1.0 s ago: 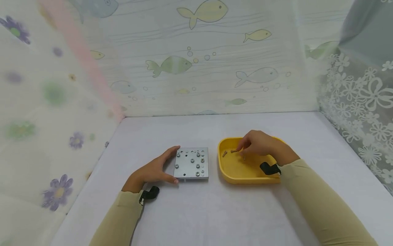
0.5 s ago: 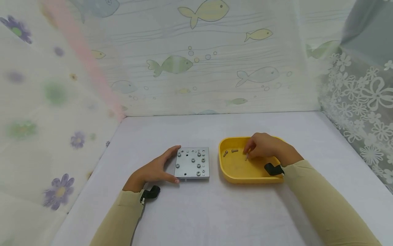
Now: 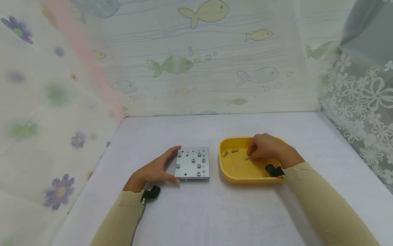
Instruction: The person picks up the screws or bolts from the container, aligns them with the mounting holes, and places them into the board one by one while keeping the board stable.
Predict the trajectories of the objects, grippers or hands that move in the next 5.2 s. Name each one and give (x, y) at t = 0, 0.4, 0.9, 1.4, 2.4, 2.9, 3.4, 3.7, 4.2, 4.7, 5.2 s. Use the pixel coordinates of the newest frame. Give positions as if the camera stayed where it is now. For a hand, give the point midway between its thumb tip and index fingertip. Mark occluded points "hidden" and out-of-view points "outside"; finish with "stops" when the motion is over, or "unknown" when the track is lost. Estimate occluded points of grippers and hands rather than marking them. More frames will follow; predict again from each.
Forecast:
small silver screw: (247, 159) (243, 154) (234, 147) (221, 139) (193, 150) (187, 164) (184, 171) stops
right hand: (248, 157) (243, 154) (235, 147) (222, 139) (193, 152) (186, 160) (183, 168) (181, 170) (181, 171) (181, 169) (182, 168)

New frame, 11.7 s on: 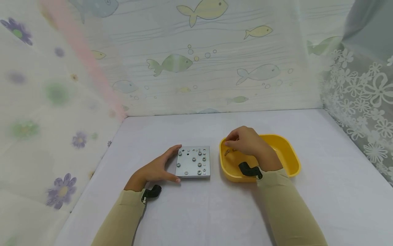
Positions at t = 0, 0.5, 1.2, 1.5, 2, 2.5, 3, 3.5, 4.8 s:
small silver screw: (235, 150) (235, 150) (234, 151) (235, 154) hidden hidden hidden (235, 158) (210, 147)
right hand: (223, 143) (230, 145) (230, 151) (233, 155) (236, 157) (236, 160) (238, 160) (235, 155) (209, 146)

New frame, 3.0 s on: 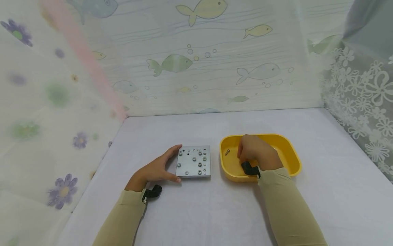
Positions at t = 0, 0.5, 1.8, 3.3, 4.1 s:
small silver screw: hidden (235, 158) (210, 147) (187, 153) (188, 153)
right hand: (238, 159) (235, 155) (209, 145) (186, 151) (186, 153)

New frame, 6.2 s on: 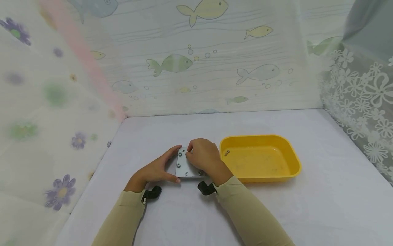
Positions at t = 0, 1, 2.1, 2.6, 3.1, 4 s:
right hand: (187, 153) (187, 146) (211, 137) (223, 149) (226, 155) (232, 155)

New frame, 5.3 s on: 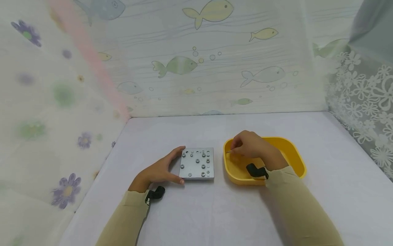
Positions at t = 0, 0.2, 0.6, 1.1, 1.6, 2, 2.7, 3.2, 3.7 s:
small silver screw: (229, 152) (228, 149) (227, 147) (216, 143) (209, 149) (209, 151) stops
right hand: (230, 153) (229, 150) (228, 146) (216, 143) (209, 146) (208, 149) (208, 151) stops

